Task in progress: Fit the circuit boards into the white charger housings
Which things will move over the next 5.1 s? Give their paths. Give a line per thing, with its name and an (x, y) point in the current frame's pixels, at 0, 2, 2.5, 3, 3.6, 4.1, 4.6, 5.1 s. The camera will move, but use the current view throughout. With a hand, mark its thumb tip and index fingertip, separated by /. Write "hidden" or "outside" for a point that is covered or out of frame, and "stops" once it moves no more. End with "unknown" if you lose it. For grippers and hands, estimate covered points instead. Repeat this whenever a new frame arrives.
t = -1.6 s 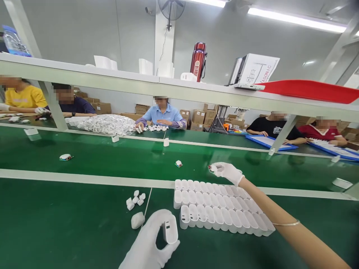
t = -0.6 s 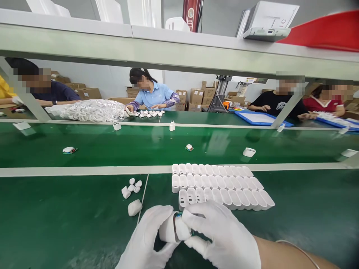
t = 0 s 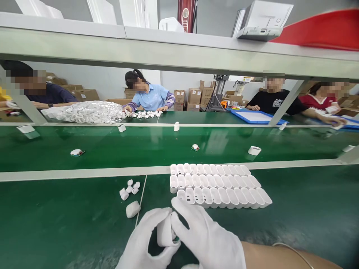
white charger housing: (165, 232) hidden (261, 152) stops
white charger housing: (174, 183) (171, 183) hidden hidden (162, 229) (159, 249) stops
circuit board with white pad: (195, 147) (195, 147) (195, 147) (205, 154) (170, 241) (169, 255) (171, 249) (164, 244)
left hand: (169, 241)/(169, 214) (171, 198)/(176, 198) unknown
right hand: (180, 259)/(172, 219) (221, 144)/(223, 141) (206, 148)/(206, 146) (198, 153)/(200, 153) (186, 231)/(172, 200) outside/(178, 248) (176, 267)/(185, 260) outside/(160, 224)

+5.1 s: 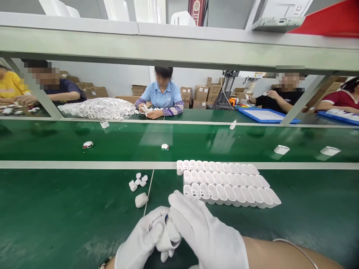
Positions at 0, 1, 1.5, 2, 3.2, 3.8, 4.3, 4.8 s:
white charger housing: (167, 235) (172, 249) (173, 239) (180, 251) (182, 265) (233, 134) (268, 152) (268, 152)
circuit board with white pad: (173, 229) (183, 236) (181, 233) (176, 248) (179, 265) hidden hidden hidden
white charger housing: (180, 167) (180, 167) (180, 167) (180, 167) (180, 167) (180, 167) (180, 167) (175, 176)
circuit board with white pad: (165, 146) (165, 146) (165, 146) (165, 146) (165, 146) (165, 146) (197, 149) (226, 151)
left hand: (164, 221)/(178, 223) (173, 237)/(183, 217) (182, 268)/(184, 217) (192, 261)/(191, 250) outside (169, 191)/(171, 183) (172, 177)/(173, 171) (174, 176)/(175, 177)
right hand: outside/(167, 213) outside/(176, 202) (165, 251)/(170, 212) (181, 261)/(168, 230) (181, 255)/(180, 255) (218, 148)/(219, 148) (222, 143)/(224, 141) (221, 140)/(223, 139)

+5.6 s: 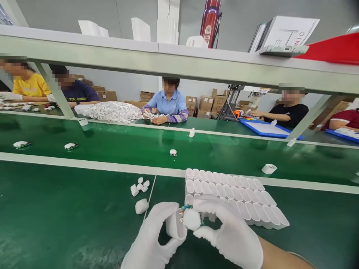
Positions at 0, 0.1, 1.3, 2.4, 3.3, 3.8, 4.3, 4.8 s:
white charger housing: (176, 225) (176, 226) (181, 248) (198, 229) (237, 185) (252, 168) stops
circuit board with white pad: (191, 218) (191, 225) (180, 258) (194, 228) hidden hidden hidden hidden
white charger housing: (189, 200) (189, 200) (189, 200) (189, 200) (180, 213) (176, 213) (174, 223) (176, 228)
circuit board with white pad: (173, 152) (173, 152) (173, 152) (173, 152) (201, 158) (210, 160) (188, 226) (192, 224)
left hand: (176, 233)/(176, 207) (177, 236)/(176, 210) (177, 258)/(177, 212) (184, 232)/(181, 202) (178, 219)/(179, 221) (171, 217)/(180, 211) (176, 229)/(176, 211) (179, 233)/(179, 215)
right hand: (199, 234)/(192, 213) (198, 237)/(192, 215) (188, 245)/(186, 244) (193, 246)/(191, 240) unknown

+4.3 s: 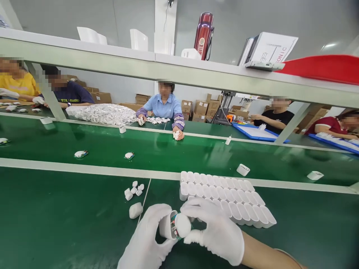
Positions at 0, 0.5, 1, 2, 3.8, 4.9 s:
white charger housing: (168, 226) (171, 229) (170, 228) (179, 255) hidden (251, 162)
circuit board with white pad: (181, 225) (182, 228) (177, 226) (172, 258) hidden hidden
white charger housing: (184, 191) (184, 191) (184, 191) (184, 191) (182, 191) (161, 230)
circuit board with white pad: (129, 155) (129, 155) (129, 155) (129, 155) (129, 155) (180, 224)
left hand: (170, 232)/(170, 214) (173, 236)/(173, 218) (172, 235)/(169, 216) (182, 261)/(169, 211) (176, 203)/(183, 192) (162, 218)/(172, 220)
right hand: (185, 247)/(180, 223) (187, 244)/(188, 239) (184, 244)/(177, 226) (185, 238)/(176, 236) unknown

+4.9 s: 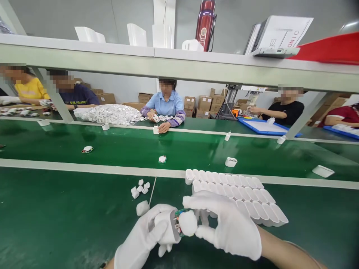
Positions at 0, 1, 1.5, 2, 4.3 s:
white charger housing: (167, 228) (193, 223) (189, 227) (192, 240) (260, 161)
circuit board with white pad: (186, 223) (185, 236) (172, 236) (174, 250) hidden
white charger housing: (189, 176) (189, 176) (189, 176) (189, 176) (172, 212)
circuit board with white pad: (162, 159) (162, 159) (162, 159) (162, 159) (215, 159)
left hand: (167, 217)/(178, 218) (176, 228)/(182, 228) (170, 222)/(179, 216) (194, 264)/(192, 255) (172, 223)/(173, 223)
right hand: (195, 230)/(183, 206) (198, 245)/(192, 251) outside/(166, 225) (185, 243)/(180, 233) (207, 158)/(206, 155)

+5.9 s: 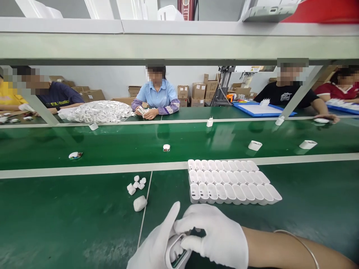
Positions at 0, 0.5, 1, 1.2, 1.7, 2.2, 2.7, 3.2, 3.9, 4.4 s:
white charger housing: (177, 251) (183, 261) (194, 216) (207, 148) (228, 149) stops
circuit board with white pad: (178, 252) (183, 262) (191, 204) hidden hidden hidden hidden hidden hidden hidden
white charger housing: (195, 193) (195, 193) (195, 193) (195, 193) (185, 205) (175, 218) (169, 218) (171, 224) stops
circuit board with white pad: (167, 147) (167, 147) (167, 147) (167, 147) (167, 147) (179, 153) (163, 239) (176, 225) stops
left hand: (179, 255)/(174, 209) (189, 268)/(190, 244) (184, 212)/(178, 181) (190, 211)/(192, 191) unknown
right hand: (180, 243)/(175, 237) (184, 253)/(184, 260) (187, 212)/(185, 212) (201, 156)/(200, 153) (193, 145)/(192, 142) (186, 148)/(186, 147) (188, 225)/(180, 205) (183, 237)/(186, 234) stops

